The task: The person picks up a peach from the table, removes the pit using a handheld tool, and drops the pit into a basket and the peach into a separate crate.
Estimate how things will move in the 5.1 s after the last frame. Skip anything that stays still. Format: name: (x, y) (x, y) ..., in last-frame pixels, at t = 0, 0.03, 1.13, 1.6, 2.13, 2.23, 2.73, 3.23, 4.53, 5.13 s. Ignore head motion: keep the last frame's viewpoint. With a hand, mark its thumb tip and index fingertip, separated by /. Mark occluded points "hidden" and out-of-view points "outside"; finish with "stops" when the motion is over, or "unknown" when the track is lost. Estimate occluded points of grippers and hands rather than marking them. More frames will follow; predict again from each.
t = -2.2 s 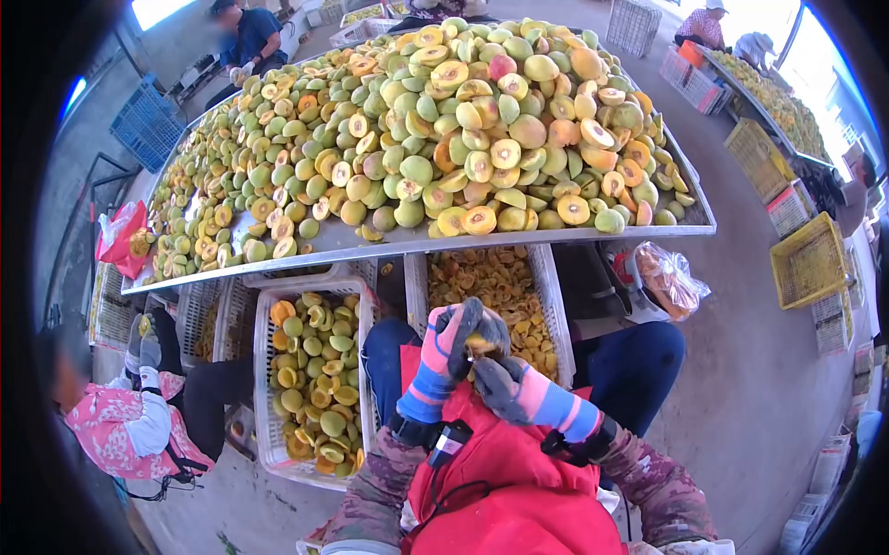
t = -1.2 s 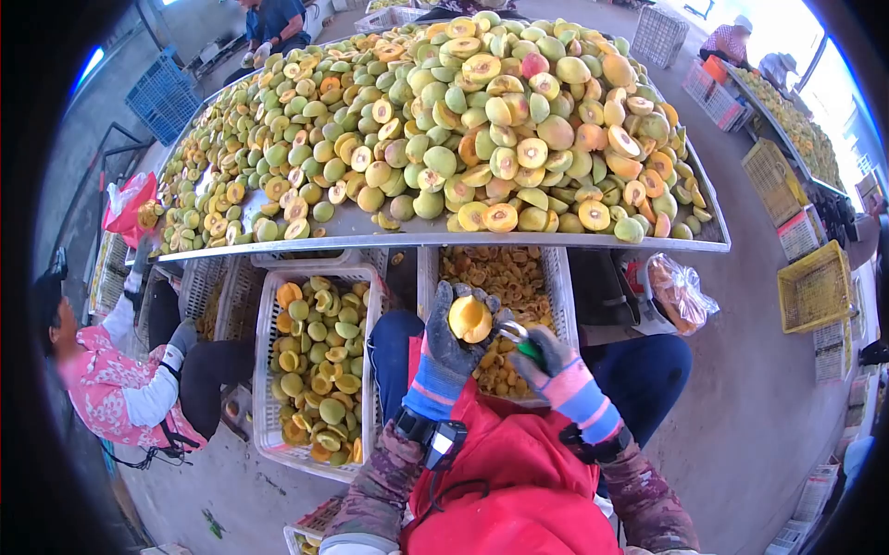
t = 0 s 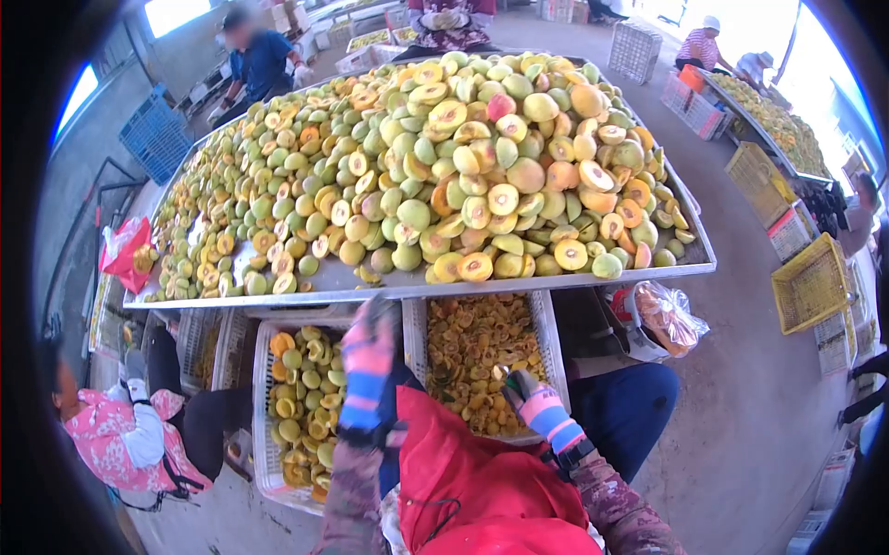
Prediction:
green-handled pitting tool: (506, 376) (506, 378) (510, 387) (506, 391) (490, 414) (494, 414) (528, 398) (474, 385) (510, 397) (468, 384)
orange-fleshed peach half: (475, 266) (475, 266) (499, 380) (491, 386) (487, 409) (488, 407) (451, 375) (454, 390) hidden hidden
green-skinned peach half: (406, 257) (406, 257) (406, 257) (406, 257) (406, 257) (406, 257) (406, 257) (406, 257) (361, 279) (454, 377)
left hand: (386, 320)/(373, 301) (413, 299)/(397, 281) (489, 375)/(500, 354) (467, 364)/(498, 356) (464, 365)/(492, 392) (465, 364)/(489, 398) (431, 362)/(448, 347) (454, 395)/(451, 368) (366, 293)/(358, 269) (446, 370)/(454, 343)
right hand: (508, 390)/(515, 380) (510, 392)/(517, 381) (501, 406)/(507, 391) (495, 415)/(491, 403) (483, 430)/(475, 423) (486, 429)/(478, 427) (519, 407)/(525, 399) (475, 398)/(480, 381) (511, 382)/(502, 381) (473, 404)/(479, 394)

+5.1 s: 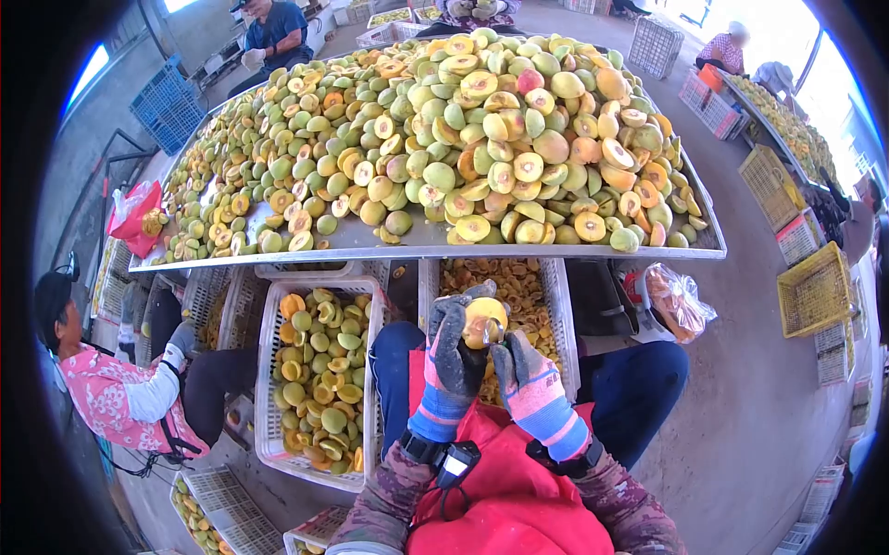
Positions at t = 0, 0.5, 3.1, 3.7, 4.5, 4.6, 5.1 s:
green-handled pitting tool: (493, 334) (494, 349) (549, 336) (548, 373) (476, 330) (473, 330) (471, 338)
green-skinned peach half: (399, 222) (399, 222) hidden (387, 208) (459, 317) (458, 317) (458, 327)
left hand: (474, 317)/(481, 294) (443, 316)/(483, 328) (322, 377)/(314, 367) (406, 228)/(401, 205) (414, 297)/(466, 292) (409, 299)/(465, 289) (434, 310)/(460, 305)
right hand: (498, 355)/(504, 346) (492, 379)/(498, 355) (555, 354)/(540, 337) (544, 376)/(545, 374) (476, 340)/(487, 335) (476, 343)/(486, 337) (469, 351)/(472, 336)

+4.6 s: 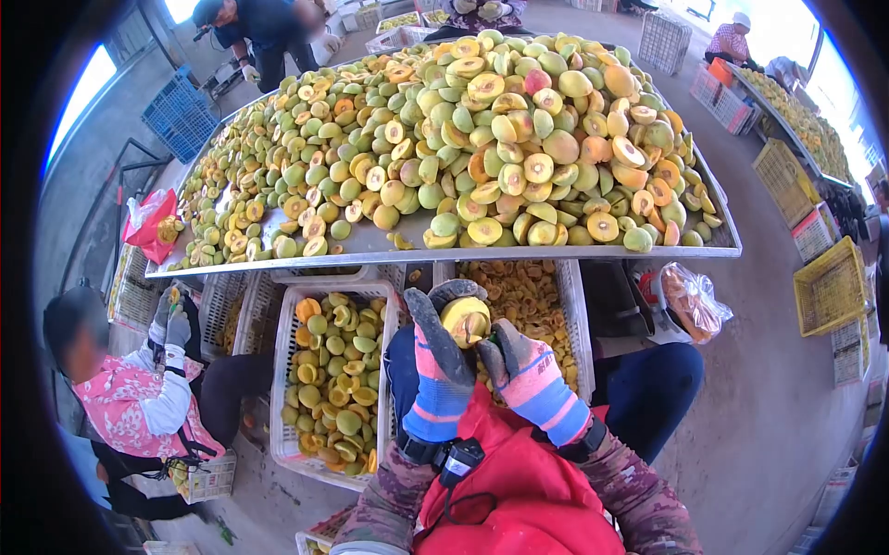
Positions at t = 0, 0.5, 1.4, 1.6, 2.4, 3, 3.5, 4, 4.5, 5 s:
green-handled pitting tool: (482, 333) (480, 341) (494, 374) (503, 379) (482, 327) (563, 352) (544, 364) (516, 337) (483, 352) (481, 380)
green-skinned peach half: (465, 321) (466, 331) (479, 360) (480, 337) (455, 344) hidden hidden hidden hidden hidden
yellow-orange peach half: (386, 216) (386, 216) (386, 216) (386, 216) (386, 216) (386, 216) (370, 203) (388, 259) (462, 344) (471, 370)
left hand: (414, 303)/(472, 292) (441, 314)/(468, 309) (471, 309)/(490, 351) (449, 293)/(476, 313) (433, 332)/(440, 321) (320, 363)/(309, 354) (395, 222)/(374, 195) (355, 252)/(379, 237) (454, 326)/(476, 318) (442, 326)/(485, 358)
right hand: (485, 346)/(495, 341) (478, 354)/(482, 339) (495, 389)/(490, 402) (510, 390)/(506, 400) (478, 351)/(477, 329) (554, 363)/(555, 347) (542, 372)/(541, 365) (517, 362)/(518, 347) (479, 369)/(487, 352) (488, 392)/(475, 397)

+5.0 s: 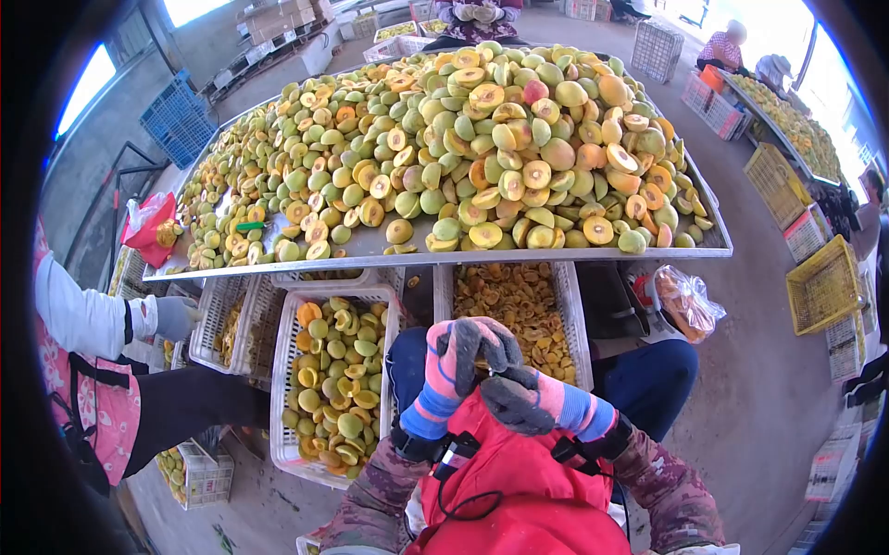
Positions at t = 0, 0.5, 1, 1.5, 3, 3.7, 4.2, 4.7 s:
green-handled pitting tool: (489, 370) (545, 351) (436, 381) (540, 357) (536, 369) (495, 326) (529, 343) (521, 320)
yellow-orange peach half: (479, 361) (461, 328) (413, 349) hidden hidden hidden hidden hidden
tan-yellow peach half: (399, 232) (399, 232) (399, 232) (392, 216) (492, 320) (473, 339) hidden hidden
pale green peach half: (446, 229) (446, 229) (446, 229) (446, 229) (446, 229) (446, 229) (446, 229) (436, 247)
left hand: (455, 315)/(494, 347) (433, 309)/(459, 301) (382, 328)/(407, 331) (411, 223)/(385, 214) (450, 291)/(493, 287) (462, 341)/(458, 320) (416, 260)/(395, 235) (422, 232)/(440, 221)
right hand: (496, 382)/(483, 388) (543, 363)/(550, 353) (447, 391)/(443, 376) (546, 367)/(548, 362) (545, 363)/(535, 379) (498, 338)/(502, 325) (529, 350)/(535, 347) (529, 343)/(527, 331)

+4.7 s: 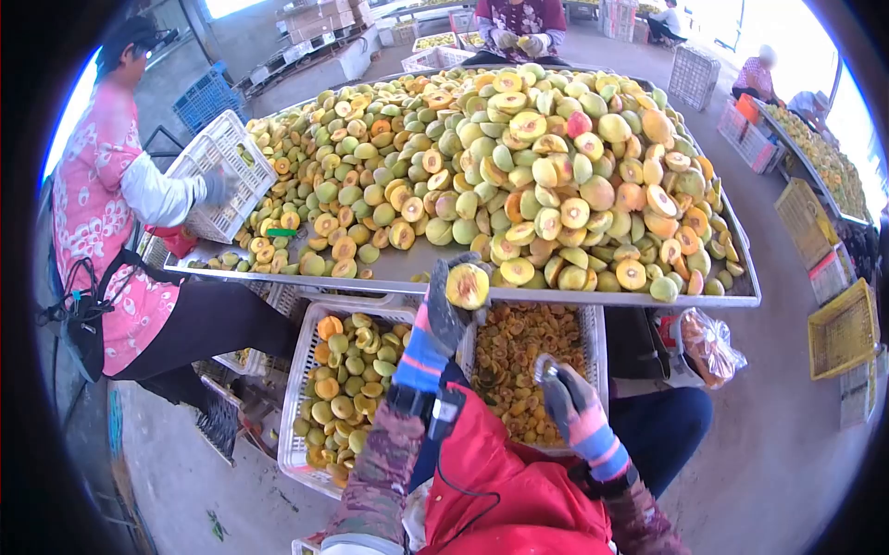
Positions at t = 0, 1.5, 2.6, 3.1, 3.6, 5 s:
green-handled pitting tool: (546, 370) (548, 411) (525, 398) (553, 392) (556, 370) (536, 391)
pale green peach half: (467, 286) (504, 355) (434, 362) hidden hidden hidden
yellow-green peach half: (471, 274) (471, 274) (471, 274) (471, 269) (469, 306) (540, 378)
left hand: (453, 272)/(473, 261) (470, 321)/(509, 329) (422, 359)/(425, 342) (475, 272)/(452, 258) (456, 284)/(462, 277) (513, 365)/(531, 363)
right hand: (551, 394)/(551, 382) (553, 420)/(551, 417) (524, 417)/(523, 402) (556, 402)/(558, 392) (555, 395)/(556, 379) (531, 410)/(531, 387)

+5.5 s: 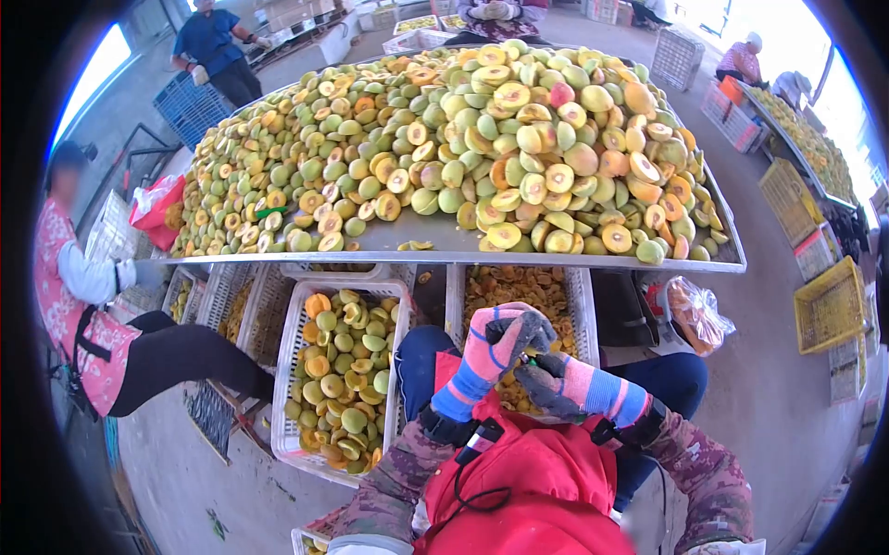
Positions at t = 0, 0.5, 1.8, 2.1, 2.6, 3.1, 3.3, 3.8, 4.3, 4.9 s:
green-handled pitting tool: (529, 361) (528, 374) (548, 356) (549, 341) (555, 317) (515, 340) (516, 356) (560, 346) (482, 359) (557, 359)
yellow-green peach half: (528, 350) (522, 334) (380, 357) hidden hidden hidden hidden hidden hidden hidden
yellow peach half: (503, 236) (503, 236) (503, 236) (503, 236) (487, 259) (509, 329) (513, 335) (480, 318) (472, 325) hidden
left hand: (529, 320)/(539, 330) (498, 298)/(523, 312) (377, 363)/(363, 345) (412, 292)/(399, 276) (495, 254)/(485, 230) (476, 299)/(515, 307) (476, 300)/(517, 320) (451, 295)/(480, 290) (432, 299)/(465, 300) (493, 215)/(474, 189)
right hand: (525, 388)/(518, 387) (531, 396)/(516, 386) (551, 362)/(552, 360) (552, 351)/(554, 343) (551, 346)/(553, 330) (517, 358)/(523, 347) (513, 375)/(510, 363) (551, 354)/(559, 346) (488, 373)/(490, 355) (553, 373)/(558, 364)

